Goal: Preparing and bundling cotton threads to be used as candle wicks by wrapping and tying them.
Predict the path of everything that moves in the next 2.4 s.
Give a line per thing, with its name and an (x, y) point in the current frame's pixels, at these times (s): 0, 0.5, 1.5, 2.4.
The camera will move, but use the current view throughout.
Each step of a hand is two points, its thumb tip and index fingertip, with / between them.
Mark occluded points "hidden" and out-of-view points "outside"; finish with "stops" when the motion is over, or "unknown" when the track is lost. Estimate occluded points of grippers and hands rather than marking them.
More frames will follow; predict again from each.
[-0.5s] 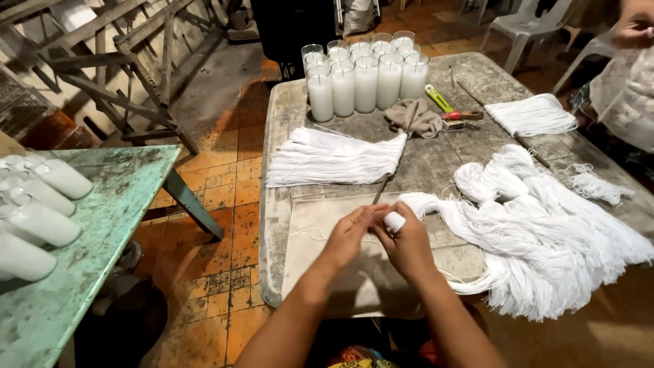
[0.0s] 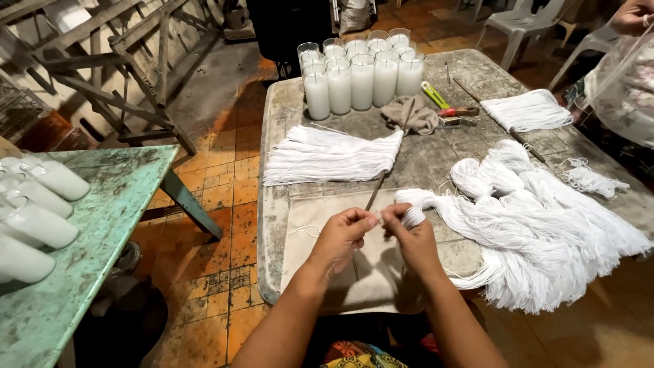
small bunch of white cotton threads: (411, 217) (405, 218) (411, 214) (528, 207)
left hand: (379, 220)/(378, 216) (372, 212)/(370, 207) (374, 217)/(373, 214) (397, 221)/(398, 221)
right hand: (381, 216)/(382, 218) (376, 218)/(376, 218) (388, 210)/(386, 218) (627, 138)/(623, 155)

